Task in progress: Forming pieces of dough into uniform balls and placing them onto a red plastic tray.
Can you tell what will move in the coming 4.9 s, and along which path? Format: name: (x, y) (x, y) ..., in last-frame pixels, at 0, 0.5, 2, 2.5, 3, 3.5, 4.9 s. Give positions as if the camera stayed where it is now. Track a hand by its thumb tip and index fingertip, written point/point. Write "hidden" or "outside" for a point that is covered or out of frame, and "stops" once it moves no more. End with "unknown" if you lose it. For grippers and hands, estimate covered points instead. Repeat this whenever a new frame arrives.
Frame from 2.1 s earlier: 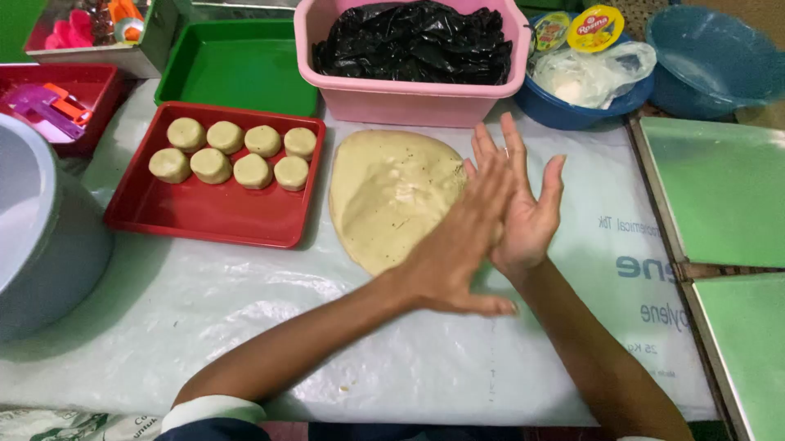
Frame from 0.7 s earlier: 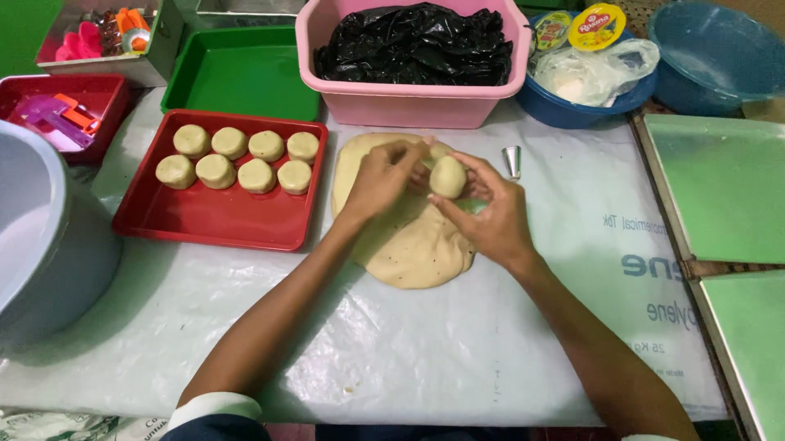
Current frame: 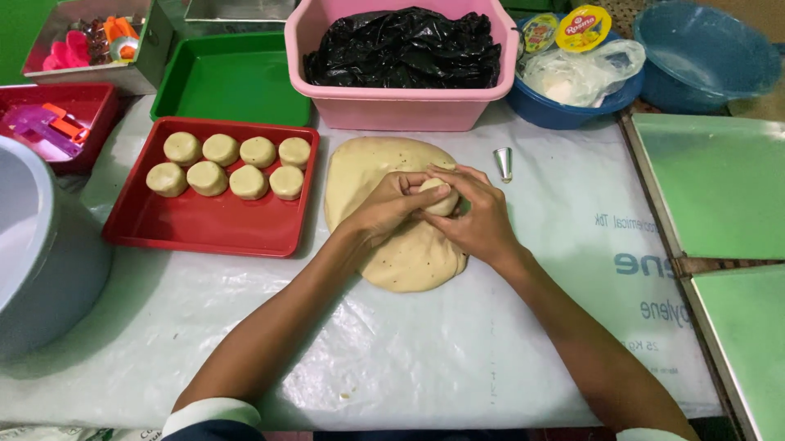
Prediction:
left hand: (444, 191)/(450, 186) (451, 204)/(447, 183) (447, 196)/(434, 156) (455, 220)/(443, 153) (441, 195)/(428, 149) (451, 222)/(436, 152) (439, 190)/(419, 144)
right hand: (417, 208)/(431, 172) (422, 207)/(437, 179) (417, 218)/(427, 190) (421, 219)/(437, 189) (417, 222)/(418, 172) (419, 225)/(419, 183) (417, 217)/(423, 161)

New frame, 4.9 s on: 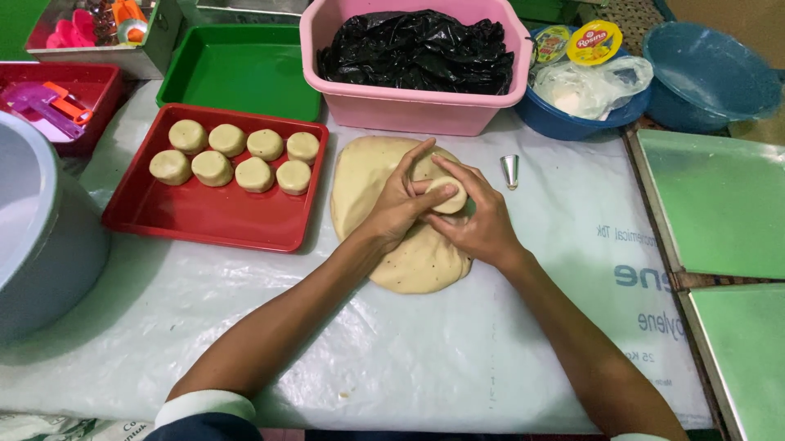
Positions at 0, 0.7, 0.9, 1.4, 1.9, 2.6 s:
round dough ball: (446, 195) (453, 201) (455, 211) (461, 206) (458, 198) (502, 157)
left hand: (449, 191)/(430, 144) (456, 203)/(437, 150) (465, 216)/(450, 149) (464, 214)/(448, 152) (463, 209)/(435, 149) (446, 178)/(452, 165)
right hand: (426, 217)/(437, 161) (437, 218)/(447, 179) (428, 228)/(432, 194) (427, 223)/(439, 196) (442, 214)/(443, 175) (498, 164)/(496, 132)

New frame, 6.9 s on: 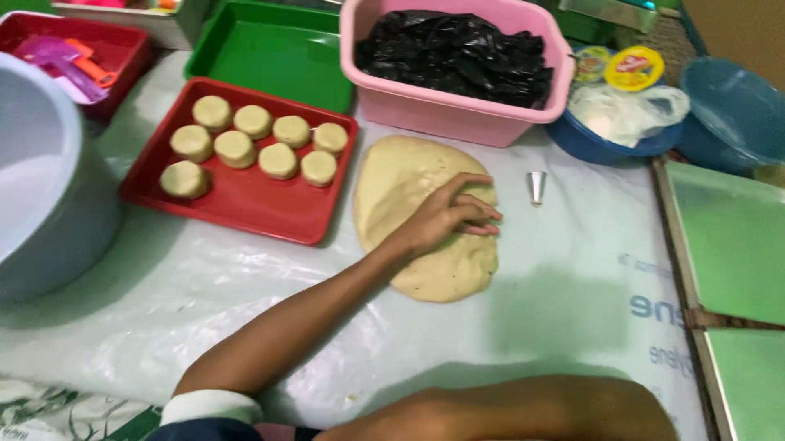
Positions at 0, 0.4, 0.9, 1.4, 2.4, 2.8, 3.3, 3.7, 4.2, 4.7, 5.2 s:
small lump of dough: hidden hidden hidden hidden hidden hidden (488, 239) (487, 234) (490, 218) (497, 219) (488, 228)
left hand: (480, 211)/(490, 181) (473, 190)/(490, 175) (482, 193)/(491, 171) (498, 202)/(500, 178) (505, 182)/(486, 212) (503, 185)/(477, 228) (486, 294)/(489, 207) (471, 267)/(486, 209) (488, 238)/(486, 226) (489, 247)/(475, 229) (481, 265)/(490, 197)
right hand: outside (491, 237)/(496, 227) (474, 223)/(494, 212) (489, 226)/(491, 225) (486, 208)/(496, 202) (469, 252)/(486, 254) (481, 224)/(483, 246) (493, 209)/(491, 240) (506, 201)/(498, 208) (483, 215)/(493, 204) (468, 227)/(487, 220)

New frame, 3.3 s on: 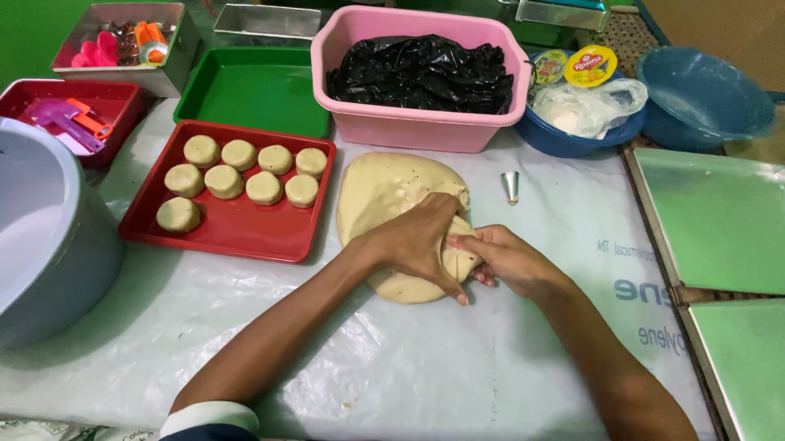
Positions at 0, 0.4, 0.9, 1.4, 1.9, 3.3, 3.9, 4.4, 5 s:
small lump of dough: (461, 251) (462, 247) (460, 231) (467, 232) (460, 241) (507, 220) (510, 226) (500, 224) (514, 218)
left hand: (459, 303)/(458, 221) (446, 279)/(459, 223) (458, 250)/(458, 239) (463, 258)/(450, 243) (456, 276)/(457, 212) (454, 242)/(462, 234) (451, 245)/(466, 239) (454, 233)/(468, 212) (461, 197)/(462, 175)
right hand: (455, 238)/(460, 258) (465, 223)/(467, 252) (474, 214)/(469, 221) (452, 229)/(461, 218) (442, 242)/(460, 234) (490, 200)/(486, 198) (504, 187)/(511, 230) (500, 195)/(490, 181) (521, 176)/(514, 212)

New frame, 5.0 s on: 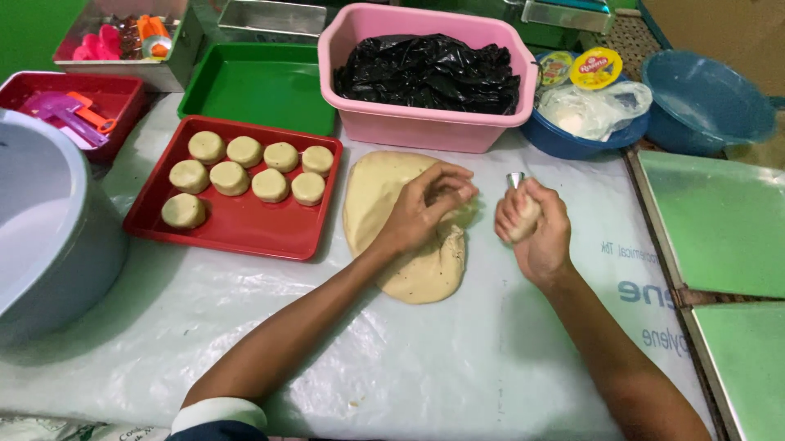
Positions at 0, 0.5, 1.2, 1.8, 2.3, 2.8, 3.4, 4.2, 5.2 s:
small lump of dough: (524, 216) (424, 186) (405, 187) (418, 197) (412, 201) (418, 194) (387, 173) hidden hidden
left hand: (470, 194)/(471, 172) (441, 167)/(452, 155) (433, 161)/(414, 209) (439, 174)/(433, 206) (431, 169)/(444, 182) (456, 199)/(461, 188) (407, 145)/(420, 146) (395, 132)/(394, 186) (403, 148)/(464, 154)
right hand: (532, 173)/(523, 209) (415, 201)/(419, 160) (444, 212)/(470, 231) (432, 225)/(466, 236) (448, 199)/(462, 210) (430, 212)/(446, 215) (437, 230)/(447, 226) (406, 252)/(434, 260) (469, 177)/(463, 224)

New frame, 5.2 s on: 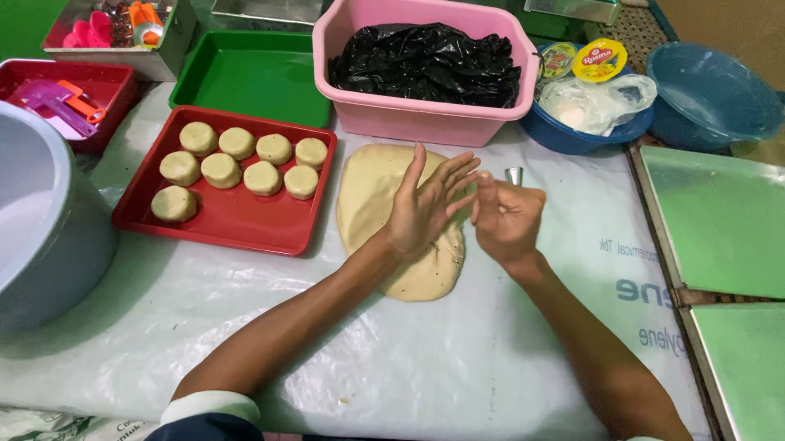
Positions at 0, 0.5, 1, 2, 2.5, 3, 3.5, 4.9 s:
small lump of dough: hidden (443, 207) (437, 193) (482, 196) (465, 222) (483, 229) (451, 213) (495, 220)
left hand: (412, 144)/(473, 151) (425, 153)/(472, 152) (462, 167)/(470, 169) (417, 128)/(469, 148) (444, 190)/(466, 124) (498, 242)/(485, 144) (452, 203)/(435, 95) (504, 239)/(478, 148)
right hand: (479, 174)/(472, 222) (457, 204)/(440, 196) (450, 191)/(473, 138) (462, 182)/(461, 157) (481, 186)/(489, 121) (524, 189)/(504, 122) (506, 201)/(464, 143) (571, 176)/(530, 95)

